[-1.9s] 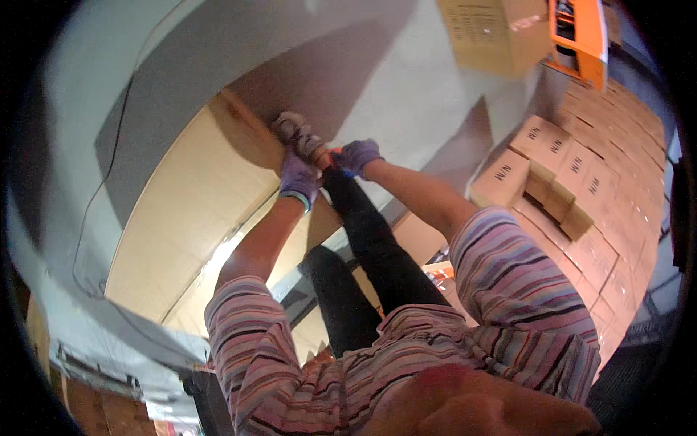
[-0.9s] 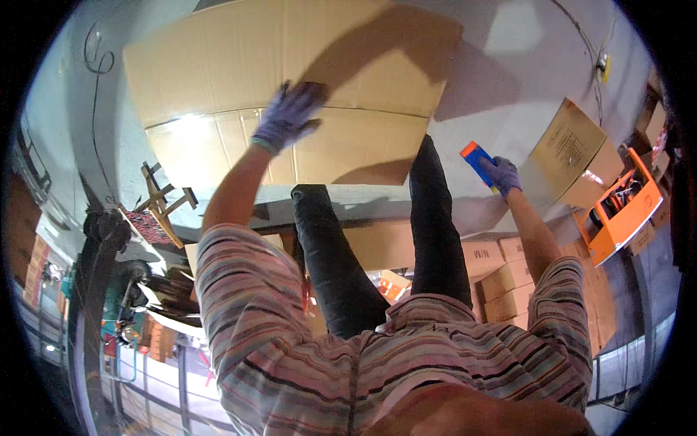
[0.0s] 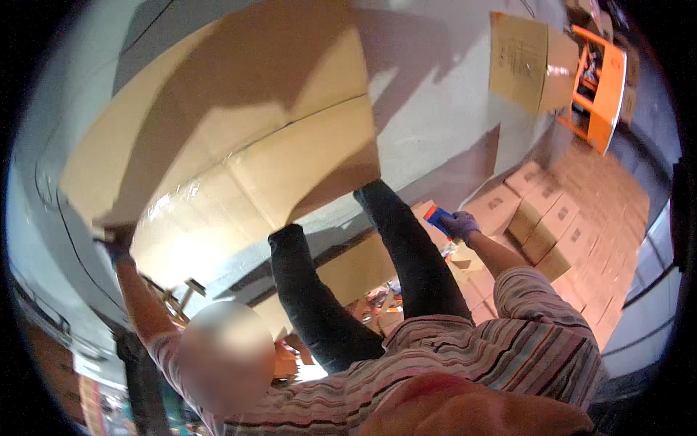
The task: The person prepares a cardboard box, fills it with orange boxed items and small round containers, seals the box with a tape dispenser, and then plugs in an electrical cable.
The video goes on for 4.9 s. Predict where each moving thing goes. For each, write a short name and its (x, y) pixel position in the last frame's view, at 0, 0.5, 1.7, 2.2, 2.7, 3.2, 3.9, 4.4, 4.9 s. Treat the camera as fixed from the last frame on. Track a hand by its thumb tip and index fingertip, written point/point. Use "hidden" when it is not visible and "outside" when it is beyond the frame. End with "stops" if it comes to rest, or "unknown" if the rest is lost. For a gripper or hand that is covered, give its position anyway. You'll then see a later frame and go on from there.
blue and orange tape dispenser: (440, 220) (427, 241) (212, 340) (166, 334) (216, 322) (262, 238) (298, 162) (322, 220) (345, 271)
large printed cardboard box: (234, 147) (322, 93) (464, 124) stops
large cardboard carton of orange boxes: (376, 283) (376, 283) (376, 283) (376, 283) (388, 263) (389, 256) (402, 290) (394, 250) (405, 283)
left hand: (98, 229)/(110, 208) (96, 181)/(115, 169) (324, 226)/(334, 205) (341, 274)/(347, 262) (381, 246)/(379, 244) (388, 227)/(387, 222) (385, 252)/(377, 254) (377, 250)/(361, 258) (416, 242)/(397, 237)
right hand: (440, 219)/(450, 227) (427, 236)/(429, 243) (211, 335)/(200, 337) (173, 338)/(157, 331) (229, 327)/(198, 335) (274, 252)/(242, 240) (305, 164)/(293, 152) (291, 192)/(288, 188) (348, 271)/(341, 265)

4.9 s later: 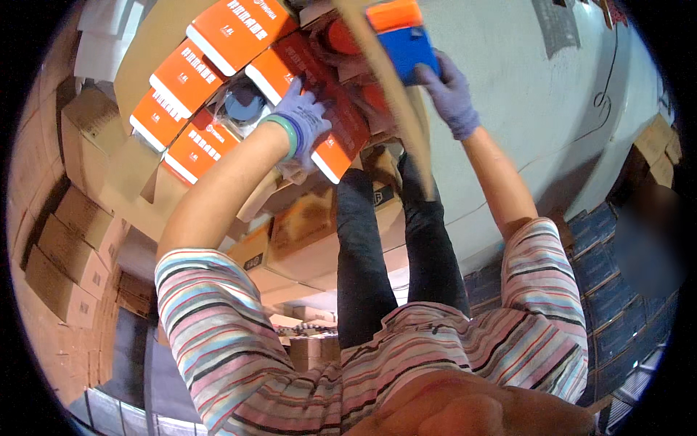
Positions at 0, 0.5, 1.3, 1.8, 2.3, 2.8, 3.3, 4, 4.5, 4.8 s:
blue and orange tape dispenser: (403, 41) (430, 21) (356, 31) (369, 17) (378, 19) (388, 17) (382, 21) (389, 17) (382, 20) (378, 23)
large cardboard carton of orange boxes: (267, 93) (235, 110) (226, 129) (235, 137) (219, 147) (238, 131) (211, 162) (234, 142) (231, 143) (228, 147)
left hand: (312, 162)/(323, 128) (284, 54)/(278, 45) (264, 138)/(237, 127) (267, 154)/(240, 146) (174, 170)/(174, 161) (196, 123)/(174, 119) (207, 235)/(200, 234) (247, 183)/(220, 188) (280, 189)/(244, 191) (262, 192)/(229, 200)
right hand: (418, 70)/(419, 63) (446, 37)/(437, 35) (363, 59)/(364, 51) (372, 54)/(384, 35) (373, 51)/(390, 35) (381, 45)/(396, 30) (374, 52)/(387, 33) (384, 49)/(392, 28) (374, 51)/(390, 34) (373, 56)/(385, 37)

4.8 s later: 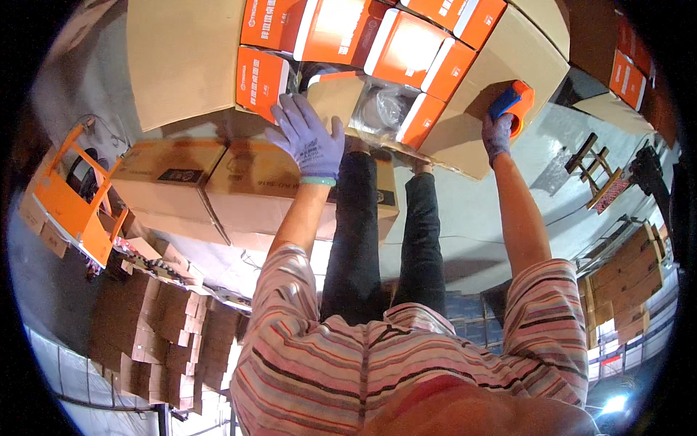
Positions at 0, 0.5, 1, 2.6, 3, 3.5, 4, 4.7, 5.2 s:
blue and orange tape dispenser: (511, 106) (508, 100) (509, 101) (509, 106) (518, 110) (528, 91) (512, 90) (583, 97) (577, 30)
large cardboard carton of orange boxes: (365, 54) (356, 53) (358, 58) (393, 48) (394, 57) (362, 81) (393, 31) (431, 23) (422, 17)
left hand: (341, 122)/(302, 97) (418, 150)/(411, 121) (337, 94)/(327, 67) (327, 61)/(338, 34) (260, 83)/(254, 88) (241, 39)/(229, 54) (278, 63)/(244, 42) (374, 14)/outside (410, 18)/outside
right hand: (486, 114)/(501, 113) (482, 110)/(498, 111) (485, 111)/(502, 110) (484, 116)/(501, 113) (492, 118)/(508, 118) (497, 93)/(513, 86) (484, 93)/(504, 97) (582, 91)/(577, 95) (577, 52)/(565, 40)

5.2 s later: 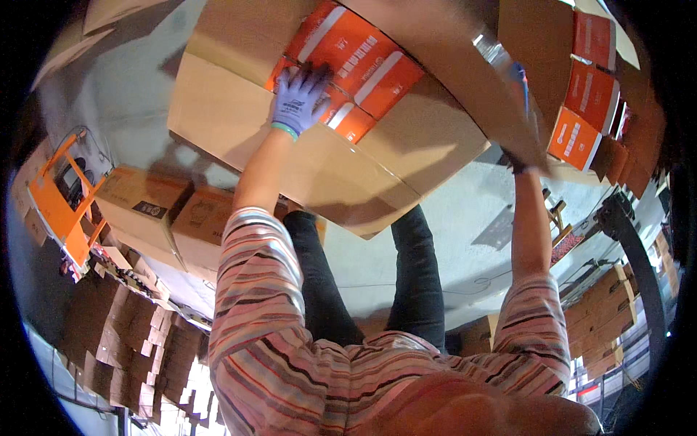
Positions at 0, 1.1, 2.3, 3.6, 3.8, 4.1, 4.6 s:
blue and orange tape dispenser: (521, 92) outside (282, 82) (226, 66) (312, 128) (453, 236) (446, 212)
large cardboard carton of orange boxes: (338, 98) (307, 89) (279, 93) (296, 88) (324, 101) (349, 113) (364, 120)
left hand: (326, 99)/(329, 72) (237, 26)/(227, 24) (247, 58)/(263, 61) (232, 26)/(228, 31) (227, 26)/(214, 22) (344, 157)/(379, 114) (351, 152)/(381, 121)
right hand: (515, 118)/(504, 105) outside (290, 87)/(292, 80) (225, 74)/(254, 77) (316, 147)/(338, 145) (457, 246)/(460, 242) (448, 220)/(452, 221)

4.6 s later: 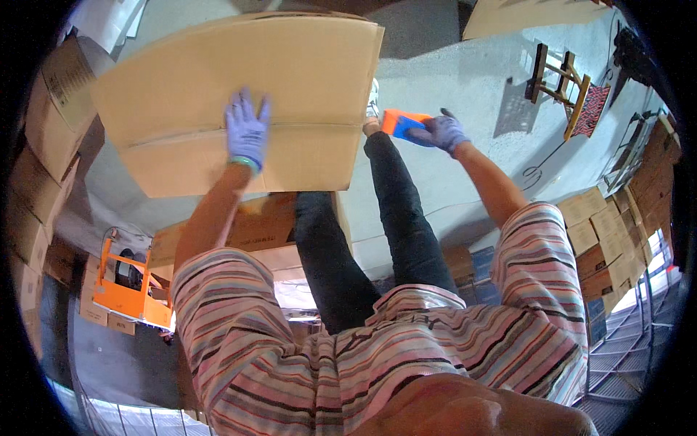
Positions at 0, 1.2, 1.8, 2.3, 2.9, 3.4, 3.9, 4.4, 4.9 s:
blue and orange tape dispenser: (408, 126) (477, 160) (330, 96) (333, 86) (321, 78) (285, 100) (434, 185) (505, 266) (539, 253)
large cardboard carton of orange boxes: (245, 109) (217, 101) stops
left hand: (267, 134)/(265, 96) (240, 255)/(222, 234) outside outside outside outside (285, 407)/(271, 412) (270, 435)/outside outside
right hand: (411, 134)/(426, 131) (474, 162)/(493, 161) (317, 111)/(344, 70) (320, 107)/(343, 57) (313, 94)/(347, 51) (310, 105)/(343, 60) (440, 207)/(468, 176) (506, 271)/(513, 266) (538, 264)/(544, 254)

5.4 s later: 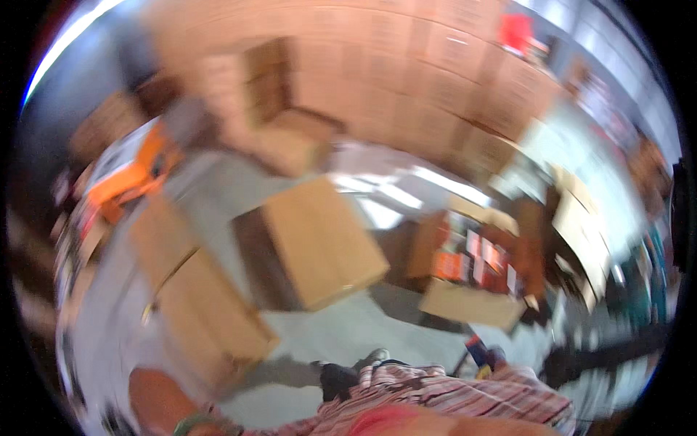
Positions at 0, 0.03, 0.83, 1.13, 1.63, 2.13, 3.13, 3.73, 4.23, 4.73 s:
blue and orange tape dispenser: (478, 353) (483, 353) (441, 346) (423, 343) (427, 363) (486, 432) (531, 375) (536, 334) (536, 351) (531, 353)
left hand: (221, 327)/(227, 300) (215, 341)/(221, 313) unknown
right hand: (477, 343)/(482, 349) (476, 341)/(482, 347) (386, 324)/(396, 321) (423, 341)/(430, 343) (432, 367)/(441, 371) (489, 430)/outside (532, 373)/(529, 380) (536, 333)/(535, 336) (535, 346)/(536, 351) (534, 349)/(533, 357)

